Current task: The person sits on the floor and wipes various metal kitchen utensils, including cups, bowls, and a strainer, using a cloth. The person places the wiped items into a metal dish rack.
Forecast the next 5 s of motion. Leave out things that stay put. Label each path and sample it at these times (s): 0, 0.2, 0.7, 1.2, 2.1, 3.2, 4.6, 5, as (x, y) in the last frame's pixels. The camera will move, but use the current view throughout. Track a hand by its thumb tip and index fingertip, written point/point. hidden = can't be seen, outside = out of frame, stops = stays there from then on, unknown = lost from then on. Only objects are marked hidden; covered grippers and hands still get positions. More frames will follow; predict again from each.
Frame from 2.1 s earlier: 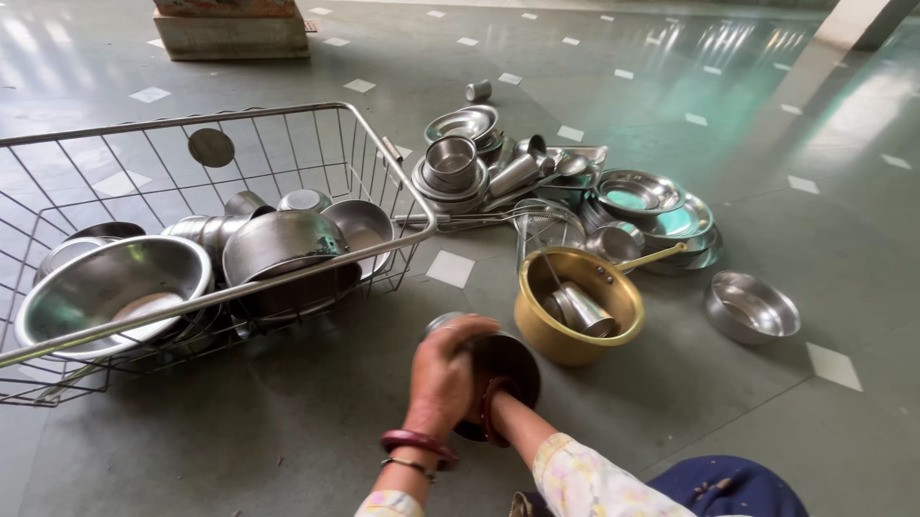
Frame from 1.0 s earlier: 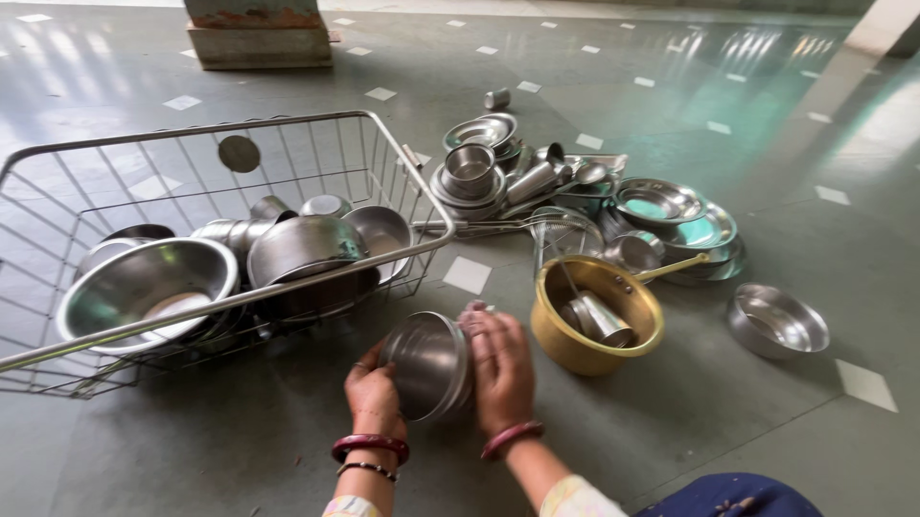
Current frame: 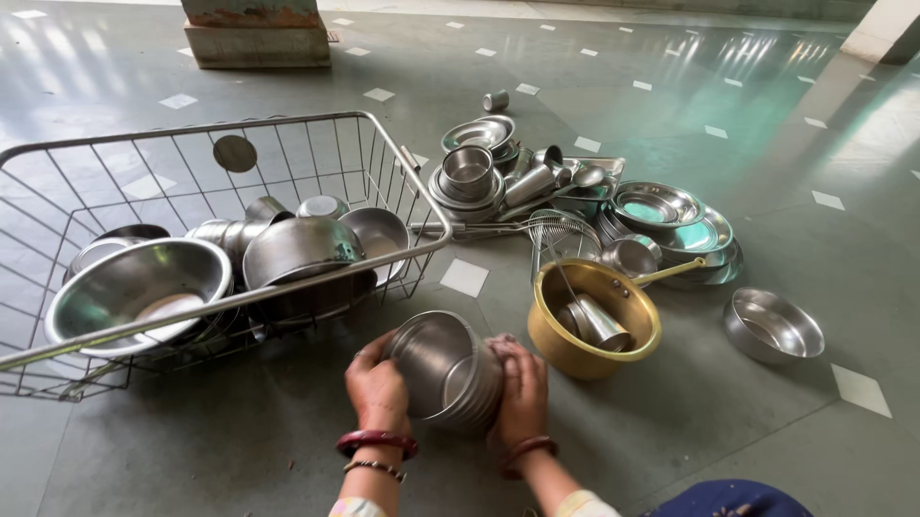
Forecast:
deep steel canister: (443, 371) (454, 370) (464, 363) (462, 370) (447, 361) (394, 192) (310, 193) (310, 193)
pink cloth: (502, 349) (521, 371) (498, 370) (478, 392) (447, 428) (505, 334) (612, 309) (696, 324)
left hand: (391, 359)/(396, 330) (400, 357)/(414, 324) (424, 339)/(447, 321) (440, 357)/(462, 326) (404, 366)/(422, 331) (421, 232)/(412, 205) (534, 277)/(539, 252) (617, 311)/(621, 305)
right hand: (508, 356)/(500, 344) (541, 353)/(530, 346) (457, 477)/(454, 440) (443, 433)/(448, 415) (446, 437)/(431, 423) (536, 258)/(509, 266) (654, 262)/(636, 263) (750, 292)/(730, 288)

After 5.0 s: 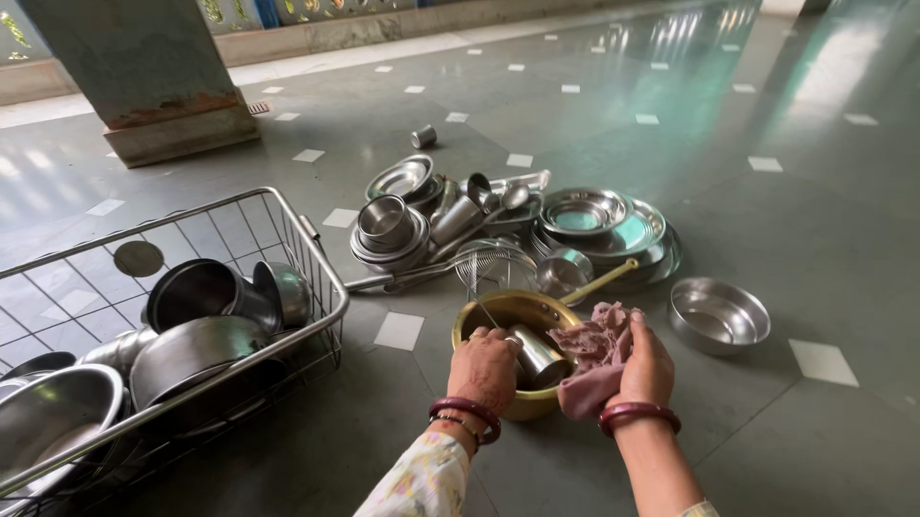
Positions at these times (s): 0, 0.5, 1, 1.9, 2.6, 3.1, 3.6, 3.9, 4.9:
pink cloth: (592, 359) (598, 357) (495, 393) (219, 516) (174, 509) outside outside outside (261, 492)
steel tea strainer: hidden hidden (433, 373) (305, 430) (285, 456) (267, 481) (230, 452) (251, 473) (245, 402)
left hand: (512, 362)/(518, 353) (515, 359)/(516, 352) (402, 371)/(415, 381) (218, 439)/(291, 452) (119, 467)/(264, 467) (107, 503)/(234, 488) (106, 492)/(237, 481) (129, 497)/outside (173, 453)/(203, 418)
right hand: (635, 314)/(618, 313) (647, 317)/(627, 315) (511, 354)/(496, 350) outside outside/(168, 484) (258, 423)/(266, 421) outside (273, 410)/(268, 413) (244, 489)/(245, 464)

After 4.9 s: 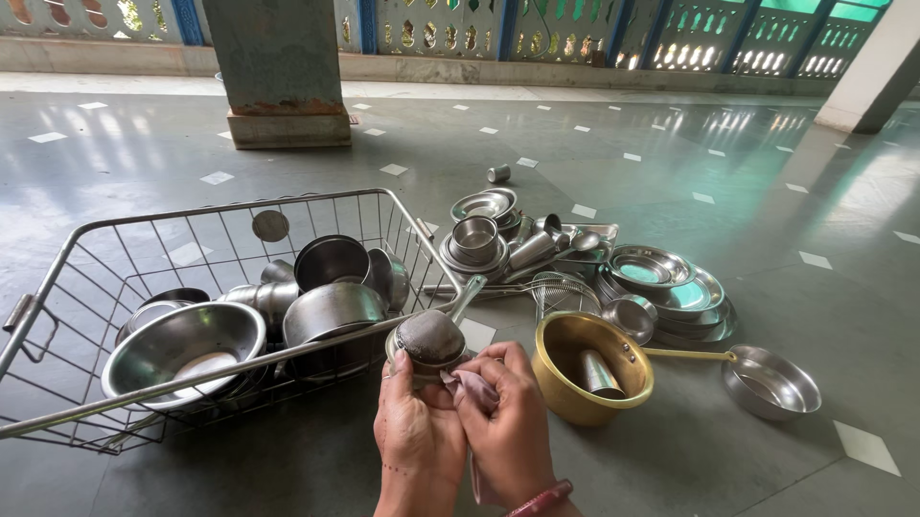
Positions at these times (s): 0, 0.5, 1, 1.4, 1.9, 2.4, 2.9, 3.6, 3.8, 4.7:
pink cloth: (476, 393) (490, 373) (474, 396) (495, 360) (461, 396) (529, 406) (525, 354) (575, 370) (529, 382) (457, 366)
steel tea strainer: (430, 340) (440, 343) (424, 339) (441, 342) (429, 341) (452, 339) (467, 357) (478, 371) (480, 376) (438, 385)
left hand: (398, 358)/(418, 339) (400, 359)/(426, 331) (390, 357)/(410, 337) (403, 358)/(420, 334) (399, 356)/(418, 336) (405, 347)/(434, 327) (418, 354)/(454, 340) (434, 366)/(456, 357) (437, 371)/(463, 363) (396, 353)/(433, 375)
right hand: (466, 388)/(464, 372) (486, 339)/(483, 327) (464, 373)/(464, 356) (482, 334)/(484, 333) (442, 395)/(443, 387) (547, 340)/(526, 334) (518, 318)/(525, 313) (603, 319)/(605, 324) (533, 342)/(542, 355) (443, 371)/(441, 352)

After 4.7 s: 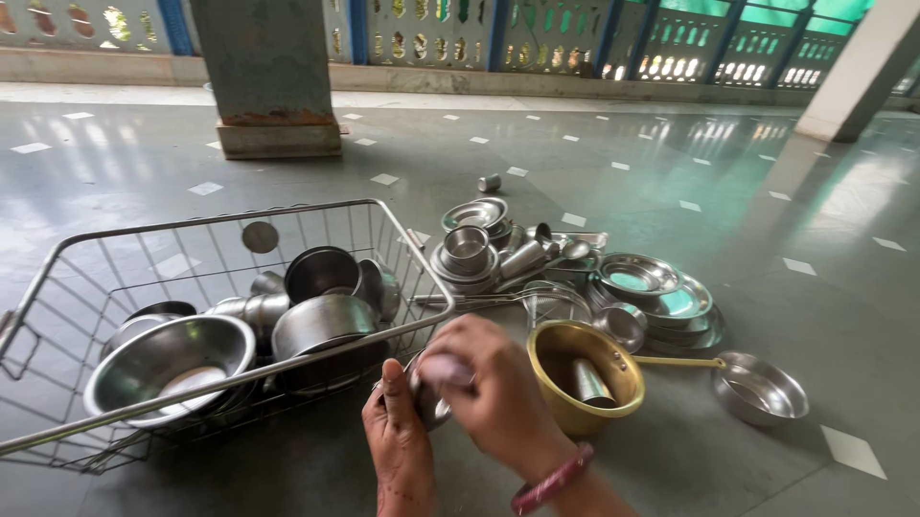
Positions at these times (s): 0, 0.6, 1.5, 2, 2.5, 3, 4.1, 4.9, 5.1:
pink cloth: (447, 372) (488, 359) (441, 422) (459, 421) (464, 423) (507, 415) (674, 376) (559, 385) (537, 415)
steel tea strainer: (428, 391) (439, 357) (232, 324) (234, 319) (242, 340) (249, 361) stops
steel tumbler: (591, 383) (591, 383) (591, 383) (591, 383) (591, 383) (591, 383) (618, 366) (503, 415) (495, 434)
left hand: (386, 359)/(424, 381) (364, 354)/(408, 337) (203, 334)/(206, 305) (160, 323)/(227, 309) (200, 329)/(240, 312) (478, 383)/(494, 368) (604, 380)/(600, 377) (492, 415)/(499, 423) (475, 429)/(482, 431)
right hand: (432, 377)/(431, 358) (474, 317)/(476, 311) (426, 366)/(425, 365) (442, 366)/(441, 365) (448, 368)/(447, 368) (511, 356)/(506, 354) (717, 353)/(707, 349) (563, 414)/(567, 357) (524, 468)/(543, 391)

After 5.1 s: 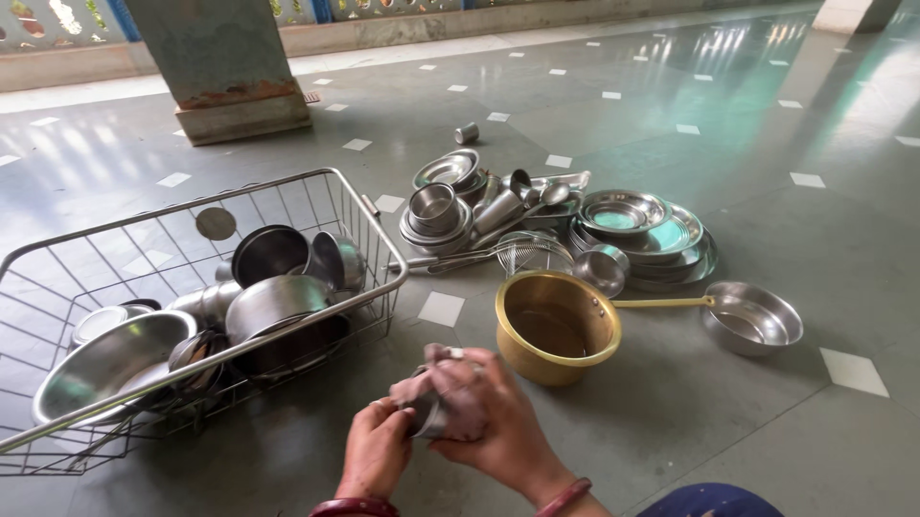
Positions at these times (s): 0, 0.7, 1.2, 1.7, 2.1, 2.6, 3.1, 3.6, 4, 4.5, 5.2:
pink cloth: (443, 395) (479, 388) (440, 419) (417, 402) (448, 431) (413, 448) (436, 429) (425, 437) (436, 428) (397, 466) (429, 438)
steel tumbler: (421, 415) (419, 426) (409, 400) (411, 398) (405, 450) (380, 410) (382, 441) (392, 430) (387, 439) (351, 425) (371, 437)
left hand: (410, 409)/(419, 410) (374, 427)/(385, 423) (413, 400)/(428, 406) (390, 396)/(412, 390) (394, 377)/(381, 419) (395, 384)/(396, 398) (373, 375)/(366, 416) (393, 374)/(402, 393) (379, 371)/(395, 395) (325, 373)/(346, 395) (384, 370)/(374, 398)
right hand: (434, 452)/(444, 369) (470, 393)/(471, 362) (422, 442)/(435, 393) (414, 441)/(404, 397) (423, 460)/(412, 407) (410, 490)/(404, 397) (411, 446)/(409, 391) (410, 470)/(403, 392) (402, 469)/(413, 401) (385, 509)/(376, 416) (405, 482)/(404, 394)

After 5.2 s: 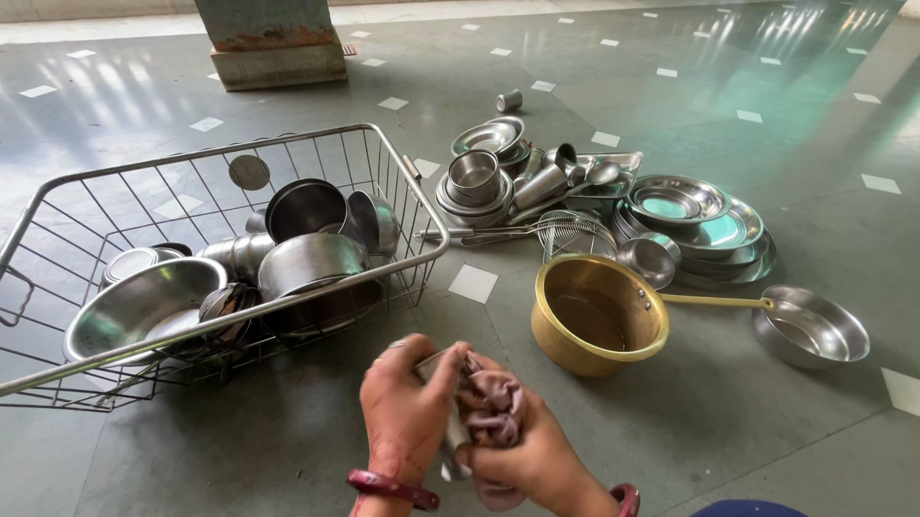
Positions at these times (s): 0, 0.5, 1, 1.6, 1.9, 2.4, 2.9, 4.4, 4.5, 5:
pink cloth: (493, 414) (496, 414) (515, 402) (531, 416) (558, 347) (500, 385) (477, 462) (365, 388) (382, 373) (458, 405)
steel tumbler: (448, 409) (445, 415) (463, 382) (480, 366) (480, 372) (428, 359) (436, 404) hidden (377, 395) (418, 428)
left hand: (452, 336)/(437, 365) (405, 329)/(407, 354) (455, 348)/(466, 360) (498, 397)/(456, 330) (478, 413)/(473, 341) (431, 357)/(412, 331) (437, 362)/(423, 357) (336, 330)/(384, 331) (346, 336)/(406, 323) (347, 341)/(355, 343)
right hand: (467, 457)/(467, 364) (473, 457)/(471, 363) (488, 422)/(485, 367) (513, 398)/(504, 379) (583, 333)/(552, 314) (493, 371)/(490, 332) (433, 496)/(426, 418) (383, 450)/(375, 390) (396, 420)/(391, 360) (465, 370)/(436, 372)

